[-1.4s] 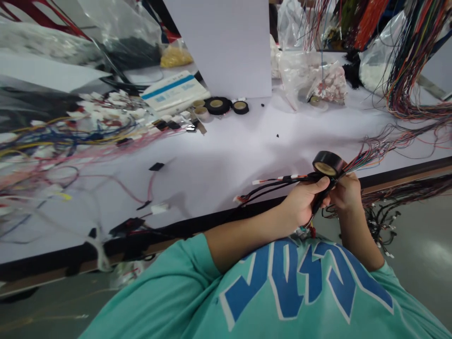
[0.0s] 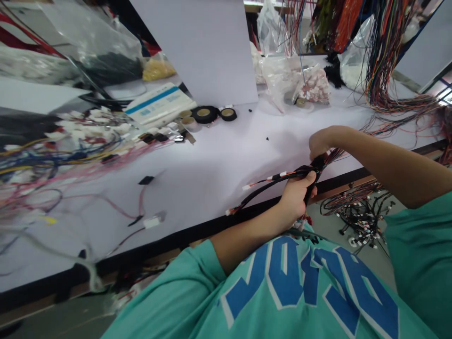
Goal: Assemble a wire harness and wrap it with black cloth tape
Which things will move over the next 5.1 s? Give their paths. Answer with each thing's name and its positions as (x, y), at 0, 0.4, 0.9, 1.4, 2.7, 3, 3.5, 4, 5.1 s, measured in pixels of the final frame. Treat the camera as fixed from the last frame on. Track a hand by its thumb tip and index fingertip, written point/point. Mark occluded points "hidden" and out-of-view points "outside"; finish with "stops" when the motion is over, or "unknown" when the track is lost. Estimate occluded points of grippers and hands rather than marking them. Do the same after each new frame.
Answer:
multicolored wire harness with black taped branches: (317, 166) (306, 172) (303, 166) (308, 170) (306, 164) (310, 162) (315, 165) (315, 171) (311, 164)
black tape roll: hidden (310, 159) (309, 177) (312, 189) (298, 160) (303, 168) (311, 175) (309, 197) (299, 154)
left hand: (319, 167)/(312, 176) (308, 161)/(303, 168) (297, 178)/(297, 172) (306, 174)/(302, 180) (304, 168)/(300, 166) (304, 172)/(301, 169) (311, 159)/(303, 167) (315, 181)/(305, 184) (303, 174)/(300, 155)
right hand: (299, 139)/(307, 138) (305, 166)/(303, 154) (306, 170)/(304, 171) (311, 175)/(317, 186) (299, 179)/(296, 155) (303, 181)/(298, 162) (311, 185)/(301, 165) (313, 194)/(304, 184) (304, 173)/(302, 156)

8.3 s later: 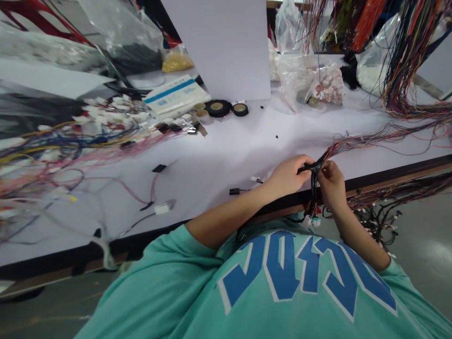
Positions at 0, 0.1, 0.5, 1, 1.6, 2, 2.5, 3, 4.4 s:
multicolored wire harness with black taped branches: (316, 168) (313, 168) (310, 169) (309, 174) (309, 174) (315, 175) (308, 170) (305, 169) (311, 174)
left hand: (307, 174)/(315, 165) (304, 173)/(310, 159) (296, 174)/(301, 171) (300, 183)/(302, 181) (307, 180)/(304, 179) (307, 178)/(309, 185) (299, 177)/(301, 165) (294, 173)/(296, 170) (305, 177)/(304, 182)
right hand: (313, 170)/(318, 171) (313, 169)/(314, 171) (303, 178)/(306, 174) (308, 185)/(305, 179) (309, 198)/(303, 184) (319, 183)/(312, 178) (306, 173)/(309, 172) (301, 178)/(303, 175) (309, 180)/(304, 182)

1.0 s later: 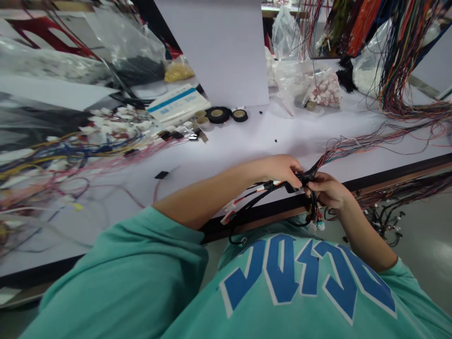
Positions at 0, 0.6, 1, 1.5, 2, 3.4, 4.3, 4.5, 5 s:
multicolored wire harness with black taped branches: (308, 176) (307, 177) (313, 177) (307, 172) (304, 171) (310, 176) (312, 166) (311, 170) (313, 178)
black tape roll: (292, 186) hidden hidden hidden hidden hidden (304, 166) (307, 177) (307, 193)
left hand: (299, 185)/(301, 184) (306, 182)/(303, 181) (306, 180)/(308, 187) (298, 180)/(299, 168) (293, 176)/(295, 172) (304, 179)/(303, 184) (298, 177)/(302, 171) (300, 177)/(304, 176) (310, 180)/(303, 182)
right hand: (307, 187)/(304, 182) (307, 200)/(302, 186) (318, 184)/(311, 180) (305, 175)/(308, 174) (299, 180)/(302, 177) (308, 182)/(303, 184) (305, 177)/(307, 162) (305, 185)/(310, 173) (309, 194)/(302, 196)

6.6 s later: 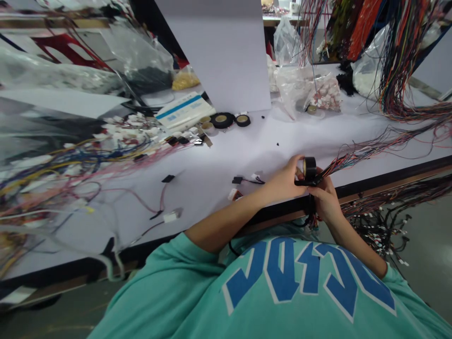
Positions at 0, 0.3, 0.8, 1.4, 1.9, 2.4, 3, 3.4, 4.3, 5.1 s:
multicolored wire harness with black taped branches: (314, 182) (314, 179) (310, 178) (314, 176) (313, 174) (312, 176) (314, 169) (305, 171) (324, 181) (324, 185)
black tape roll: (309, 169) (307, 171) (323, 179) (314, 172) (308, 167) (317, 169) hidden hidden hidden (334, 188)
left hand: (307, 187)/(307, 163) (307, 185)/(308, 180) (302, 181)/(308, 182) (317, 180)/(309, 181) (310, 176)/(309, 179) (307, 177)/(312, 174) (319, 169)/(309, 171) (306, 163)/(299, 168) (322, 183)/(327, 186) (328, 178)/(325, 181)
right hand: (307, 187)/(310, 168) (318, 182)/(319, 180) (322, 181)/(324, 168) (312, 184)/(314, 190) (308, 174)/(309, 163) (317, 176)/(321, 164) (306, 178)/(310, 182) (306, 184)/(306, 192) (329, 183)/(318, 174) (332, 184)/(330, 170)

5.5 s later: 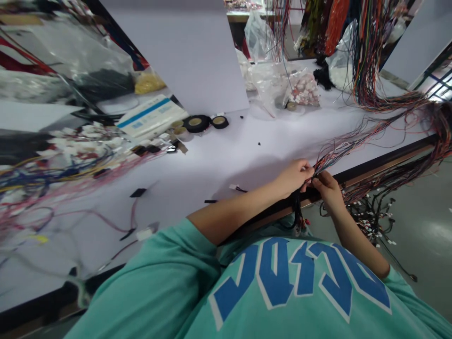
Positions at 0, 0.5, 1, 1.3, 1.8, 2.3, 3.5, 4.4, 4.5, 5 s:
multicolored wire harness with black taped branches: (310, 177) (309, 178) (317, 175) (317, 175) (317, 175) (313, 178) (318, 182) (327, 174) stops
black tape roll: (311, 173) (303, 163) (312, 170) (311, 171) (310, 170) (333, 170) (330, 164) (324, 157) (327, 154) (345, 159)
left hand: (314, 170)/(312, 173) (312, 174)/(314, 179) (317, 182)/(313, 178) (317, 182)/(311, 179) (315, 181)/(314, 179) (315, 180)/(317, 175) (329, 182)/(330, 182) (332, 169)/(336, 170) (335, 169)/(338, 168) (336, 178)/(338, 176)
right hand: (312, 179)/(311, 174) (306, 176)/(305, 163) (331, 139)/(332, 153) (339, 139)/(339, 148) unknown

